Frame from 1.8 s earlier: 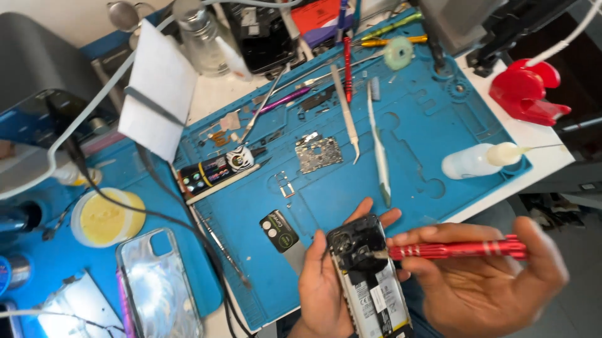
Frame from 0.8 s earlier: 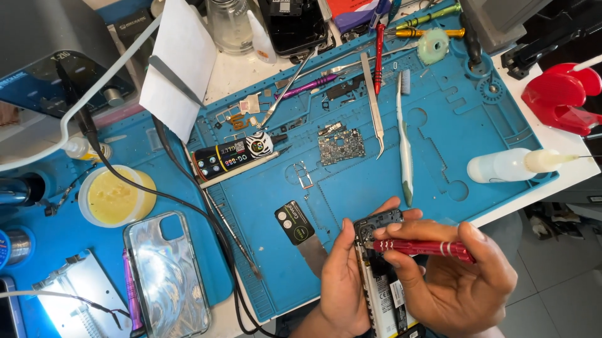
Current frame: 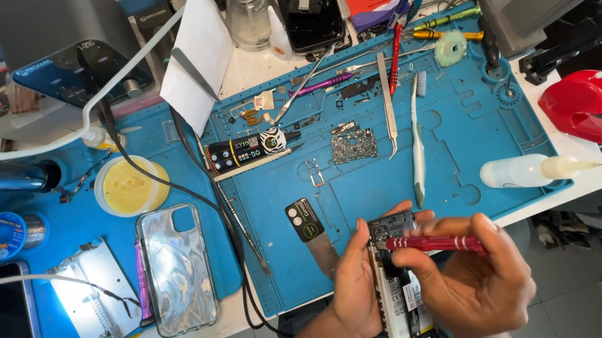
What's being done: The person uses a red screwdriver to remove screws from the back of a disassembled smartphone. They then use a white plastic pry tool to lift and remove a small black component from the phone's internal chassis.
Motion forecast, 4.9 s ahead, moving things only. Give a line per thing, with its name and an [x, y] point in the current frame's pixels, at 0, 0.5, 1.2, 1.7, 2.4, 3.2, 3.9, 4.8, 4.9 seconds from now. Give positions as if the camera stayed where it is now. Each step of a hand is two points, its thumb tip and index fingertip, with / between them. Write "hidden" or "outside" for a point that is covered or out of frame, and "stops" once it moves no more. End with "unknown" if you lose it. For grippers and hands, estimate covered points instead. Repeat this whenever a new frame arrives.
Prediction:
red precision screwdriver: [431, 243] [417, 236] [406, 241] [464, 197] [448, 186] [465, 190] [473, 193] stops
opened smartphone with exposed battery: [401, 277] [397, 279] [396, 278] [383, 283] [377, 275] stops
left hand: [362, 221]/[411, 205] [358, 221]/[403, 209] [358, 222]/[403, 208] [335, 231]/[388, 209] [328, 226]/[377, 194] [333, 225]/[386, 197] [334, 224]/[395, 204] stops
right hand: [393, 253]/[481, 220] [397, 257]/[459, 214] [390, 249]/[430, 224] [435, 204]/[507, 170] [433, 181]/[483, 162] [437, 187]/[508, 155] [444, 189]/[522, 162] [445, 187]/[524, 166] [448, 188]/[527, 167]

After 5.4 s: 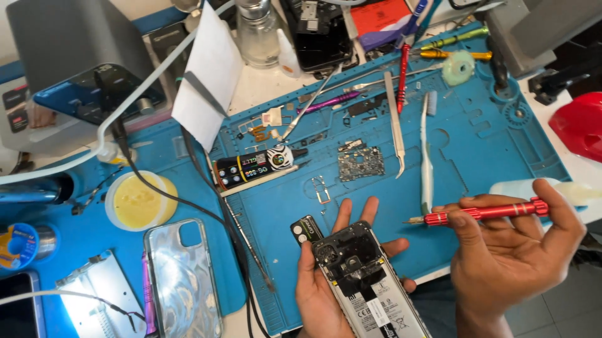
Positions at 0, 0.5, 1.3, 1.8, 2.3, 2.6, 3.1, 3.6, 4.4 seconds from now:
red precision screwdriver: [482, 213] [331, 125] [367, 98] [330, 89] [284, 109] [282, 112] [369, 134] [411, 167] [388, 227]
black glue tube: [254, 165] [254, 165] [288, 129] [270, 112] stops
left hand: [307, 240]/[351, 200] [314, 243]/[364, 208] [327, 246]/[376, 222] [332, 244]/[377, 223] [331, 244]/[376, 221] [330, 245]/[377, 222] [312, 248]/[353, 208] [319, 247]/[361, 203] [317, 239]/[357, 202]
right hand: [455, 200]/[536, 187] [310, 163]/[307, 143] [334, 130]/[340, 115] [330, 110]/[305, 54] [275, 129]/[280, 78] [271, 133]/[277, 82] [354, 144]/[378, 82] [396, 172]/[428, 124] [367, 244]/[405, 176]

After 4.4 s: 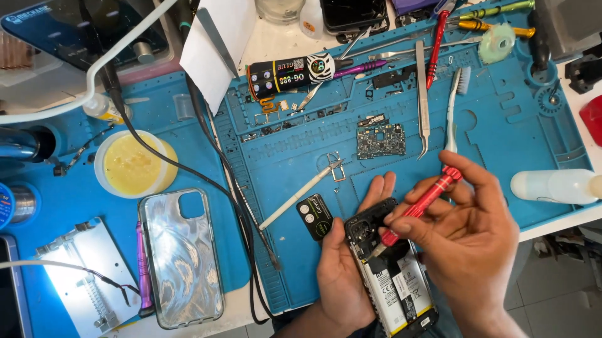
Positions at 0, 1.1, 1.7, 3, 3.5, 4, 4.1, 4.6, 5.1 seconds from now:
red precision screwdriver: [419, 208] [418, 219] [401, 263] [399, 249] [410, 258] [424, 268] [495, 246] [519, 200] [508, 209]
opened smartphone with exposed battery: [390, 269] [389, 271] [388, 273] [389, 270] [385, 270] [393, 273] [404, 274] [397, 278] [399, 280]
left hand: [339, 217]/[383, 180] [339, 219]/[381, 182] [336, 219]/[383, 179] [337, 218]/[383, 182] [338, 215]/[386, 179] [344, 218]/[390, 180] [345, 218]/[395, 184] [342, 215]/[404, 186] [347, 220]/[413, 192]
right hand: [394, 225]/[442, 155] [391, 232]/[449, 176] [375, 284]/[438, 254] [371, 264]/[426, 228] [387, 277]/[412, 262] [419, 278]/[454, 269] [461, 264]/[569, 235] [491, 201]/[589, 177] [481, 210]/[576, 199]

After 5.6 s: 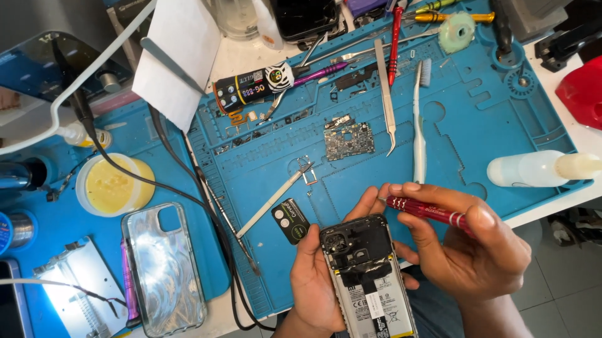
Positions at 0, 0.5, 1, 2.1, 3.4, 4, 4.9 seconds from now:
red precision screwdriver: [428, 212] [483, 243] [452, 242] [412, 231] [424, 242] [211, 108] [217, 107]
opened smartphone with exposed battery: [368, 281] [367, 276] [367, 274] [363, 274] [354, 275] [362, 264] [360, 260]
left hand: [317, 223]/[376, 190] [315, 220]/[372, 190] [313, 221]/[372, 191] [313, 219]/[365, 194] [311, 223]/[353, 200] [324, 224]/[360, 198] [323, 226]/[359, 201]
right hand: [405, 219]/[479, 206] [443, 246]/[561, 226] [426, 247]/[509, 225] [382, 247]/[449, 211] [404, 226]/[439, 195] [208, 127]/[206, 73] [216, 125]/[216, 76]

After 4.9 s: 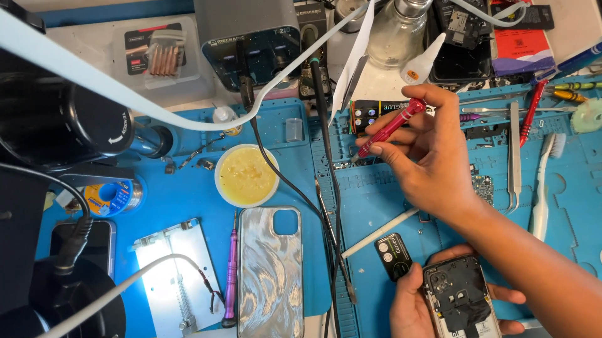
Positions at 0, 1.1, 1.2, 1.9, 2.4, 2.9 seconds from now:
red precision screwdriver: [389, 129] [464, 172] [479, 173] [561, 248] [564, 247] [574, 253]
opened smartphone with exposed battery: [461, 310] [464, 315] [464, 314] [475, 321] stops
left hand: [416, 264]/[468, 249] [415, 267]/[467, 244] [414, 269]/[464, 240] [412, 264]/[481, 240] stops
right hand: [377, 144]/[405, 101] [478, 168]/[463, 142] [492, 174]/[486, 136] [555, 254]/outside [557, 252]/outside [563, 257]/outside

